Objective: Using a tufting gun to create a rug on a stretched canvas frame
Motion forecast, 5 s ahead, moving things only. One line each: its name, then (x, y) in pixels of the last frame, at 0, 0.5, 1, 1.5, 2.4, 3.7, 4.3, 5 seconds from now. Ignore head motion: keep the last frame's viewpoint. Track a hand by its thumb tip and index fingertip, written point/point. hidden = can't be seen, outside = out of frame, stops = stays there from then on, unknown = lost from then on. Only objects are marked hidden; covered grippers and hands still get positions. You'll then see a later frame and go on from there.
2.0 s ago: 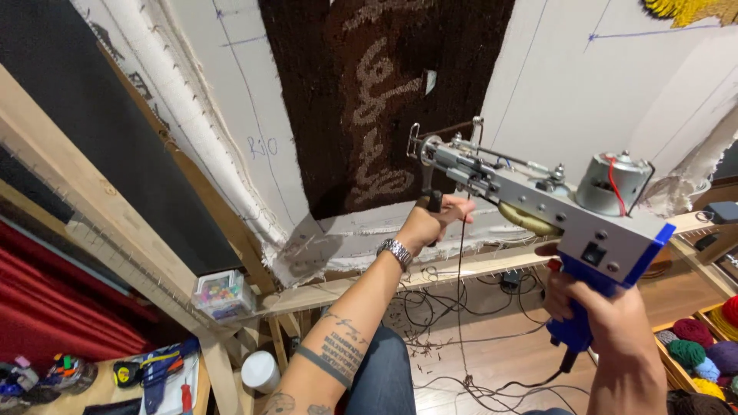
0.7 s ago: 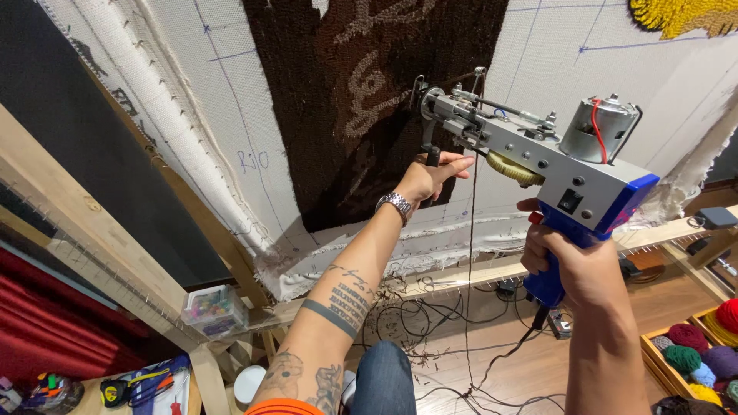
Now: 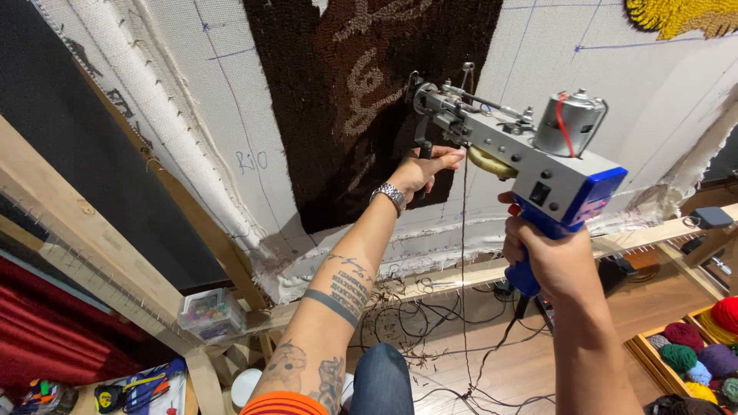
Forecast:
blue and silver tufting gun: (519, 156) (492, 157) (494, 153) (541, 165) (669, 212) (617, 260) (584, 275) (555, 318)
dark brown yarn strand: (464, 254) (445, 251) (441, 247) (466, 258) (505, 288) (512, 326) (493, 347) (435, 392)
left hand: (458, 155)/(461, 160) (440, 149)/(436, 148) (440, 137)/(437, 135) (462, 169)/(474, 152) (537, 192)/(542, 197) (397, 94)/(407, 97) (463, 255)/(466, 230) (423, 317)/(448, 294)
right hand: (509, 215)/(501, 197) (482, 209)/(475, 201) (478, 203)/(474, 200) (535, 239)/(527, 214) (656, 311)/(630, 268) (617, 337)/(608, 321) (597, 353)/(591, 343) (586, 396)/(554, 360)

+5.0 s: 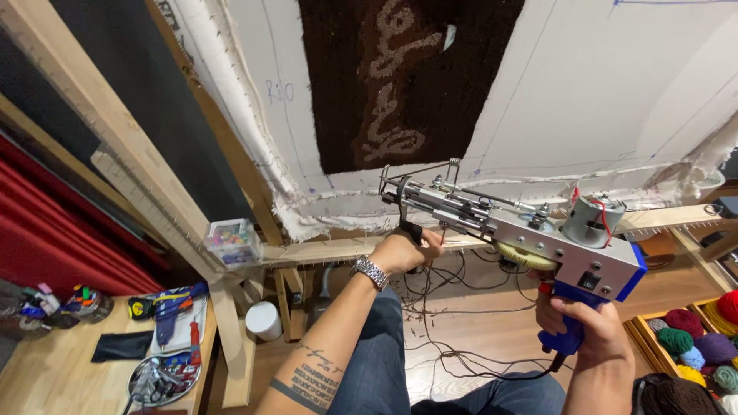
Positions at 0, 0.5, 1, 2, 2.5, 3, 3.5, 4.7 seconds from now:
blue and silver tufting gun: (542, 244) (525, 261) (523, 262) (502, 234) (332, 185) (339, 218) (370, 235) (574, 173)
dark brown yarn strand: (426, 300) (415, 328) (414, 330) (437, 291) (497, 312) (545, 300) (542, 257) (463, 241)
left hand: (424, 242)/(449, 224) (433, 279)/(419, 296) (423, 283)/(428, 284) (419, 233)/(427, 239) (298, 202)/(297, 208) (307, 229)/(304, 238) (333, 238)/(322, 248) (484, 156)/(484, 163)
right hand: (556, 304)/(534, 278) (544, 315)/(530, 287) (539, 320)/(515, 293) (498, 261)/(472, 275) (532, 333)/(541, 331) (595, 166)/(589, 166) (559, 178)/(562, 181) (563, 221)/(561, 219)

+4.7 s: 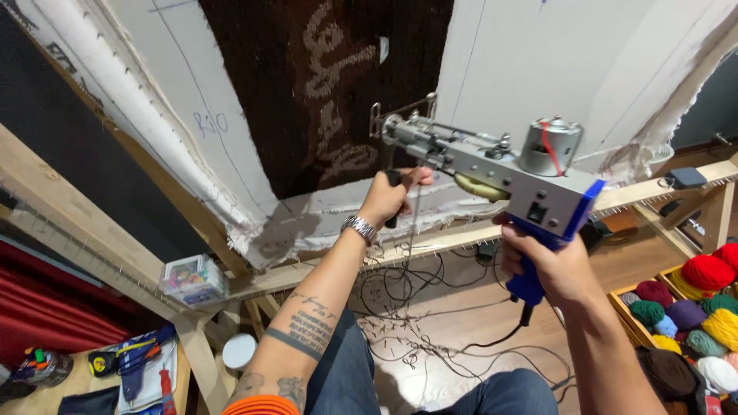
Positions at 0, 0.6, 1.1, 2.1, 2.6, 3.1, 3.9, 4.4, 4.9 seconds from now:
blue and silver tufting gun: (507, 179) (499, 126) (496, 124) (447, 125) (447, 122) (447, 114) (449, 100) (455, 93) (500, 108)
dark brown yarn strand: (409, 259) (434, 218) (421, 218) (401, 205) (409, 198) (411, 192) (388, 174) (398, 167) (413, 193)
left hand: (423, 167)/(426, 174) (422, 111)/(431, 124) (418, 112)/(428, 122) (392, 103)/(392, 105) (391, 100)/(390, 103) (392, 91)/(389, 96) (391, 81)/(389, 86) (395, 74)/(395, 78) (422, 104)/(437, 101)
right hand: (498, 232)/(497, 229) (489, 176)/(485, 170) (484, 174)/(479, 167) (429, 169)/(425, 165) (426, 166)/(424, 161) (428, 161)/(425, 160) (430, 151)/(428, 149) (436, 143)/(433, 140) (487, 164)/(480, 149)

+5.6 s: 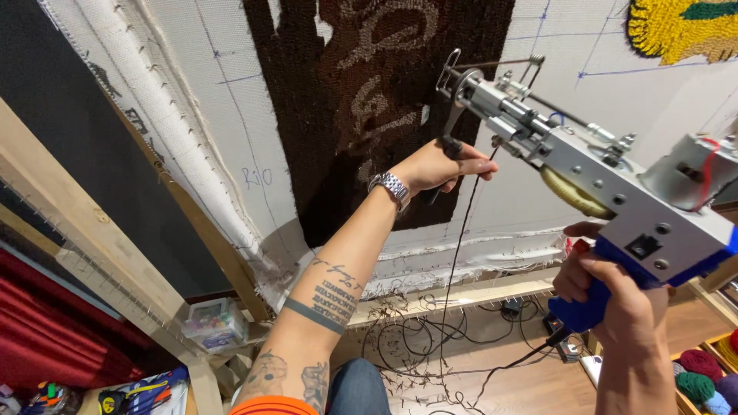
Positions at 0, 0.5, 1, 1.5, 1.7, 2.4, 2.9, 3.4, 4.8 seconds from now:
blue and silver tufting gun: (594, 184) (564, 196) (550, 193) (533, 192) (499, 189) (496, 185) (496, 174) (498, 165) (595, 190)
dark brown yarn strand: (454, 265) (454, 278) (446, 281) (443, 280) (436, 272) (426, 261) (435, 251) (441, 246) (477, 275)
left hand: (492, 164)/(495, 169) (477, 196)/(477, 204) (470, 198)/(472, 202) (467, 193)/(466, 200) (453, 181)/(450, 177) (444, 165)/(439, 162) (441, 158)/(438, 153) (443, 150)/(447, 150) (494, 178)/(503, 179)
right hand: (584, 258)/(565, 236) (560, 260)/(544, 243) (543, 254)/(530, 239) (527, 252)/(517, 235) (498, 243)/(496, 235) (481, 237)/(476, 231) (479, 230)/(474, 222) (487, 218)/(483, 213) (592, 260)/(567, 236)

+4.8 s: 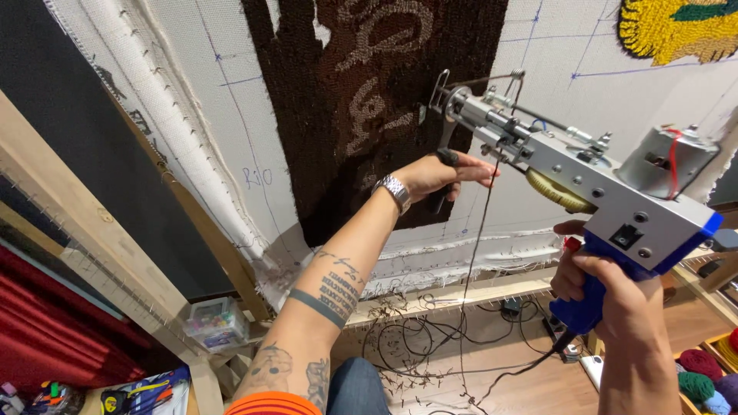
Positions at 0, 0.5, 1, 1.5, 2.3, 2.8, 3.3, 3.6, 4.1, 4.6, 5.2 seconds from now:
blue and silver tufting gun: (582, 187) (544, 191) (515, 184) (485, 186) (496, 172) (503, 163) (563, 185) (598, 186) (609, 192) (564, 213) (546, 206)
dark brown yarn strand: (470, 271) (459, 278) (451, 272) (434, 263) (451, 252) (452, 249) (455, 257) (485, 263) (489, 265) (469, 280) (469, 280)
left hand: (486, 177)/(496, 178) (472, 190)/(479, 189) (462, 182)/(469, 180) (439, 169)/(437, 168) (441, 153)/(440, 152) (442, 145)/(444, 145) (476, 170)/(487, 174) (500, 162)/(508, 169) (504, 157)/(511, 161) (424, 141)/(412, 121) (422, 180)/(424, 176)
right hand: (578, 254)/(555, 232) (542, 252)/(526, 234) (512, 241)/(505, 225) (472, 242)/(465, 230) (481, 227)/(476, 216) (487, 221)/(482, 209) (555, 245)/(538, 220) (594, 258)/(569, 225) (591, 269)/(572, 235) (559, 278)/(547, 252) (546, 268)/(532, 244)

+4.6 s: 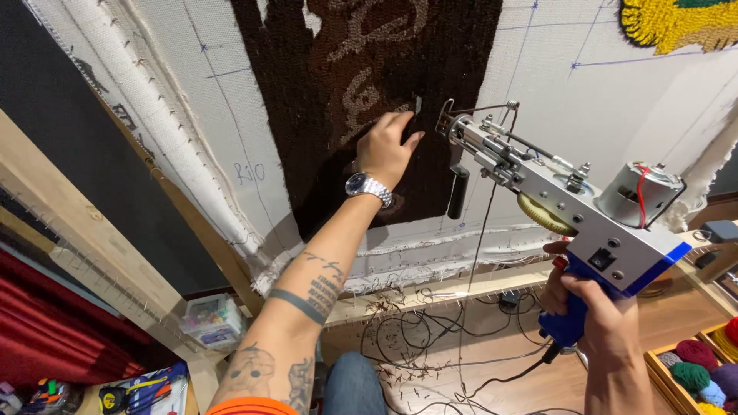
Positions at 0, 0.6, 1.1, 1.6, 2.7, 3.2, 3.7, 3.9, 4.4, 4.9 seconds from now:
blue and silver tufting gun: (567, 210) (549, 202) (538, 195) (531, 189) (487, 172) (494, 165) (495, 156) (506, 160) (559, 192) (578, 192)
dark brown yarn strand: (473, 277) (473, 277) (440, 276) (452, 270) (434, 249) (451, 228) (432, 229) (445, 231) (455, 265) (474, 283)
left hand: (423, 134)/(410, 114) (421, 175)/(422, 170) (471, 180)/(471, 187) (468, 178)/(468, 176) (438, 160)/(432, 156) (438, 148)/(439, 149) (440, 138)/(445, 139) (443, 137)/(442, 141) (481, 173)/(489, 173) (486, 195)/(486, 194)
right hand: (563, 276)/(550, 250) (549, 266)/(534, 242) (537, 258)/(519, 234) (527, 247)/(512, 230) (467, 230)/(463, 218) (475, 218)/(468, 211) (480, 211)/(473, 204) (493, 216)/(481, 200) (552, 259)/(540, 226) (583, 267)/(559, 236)

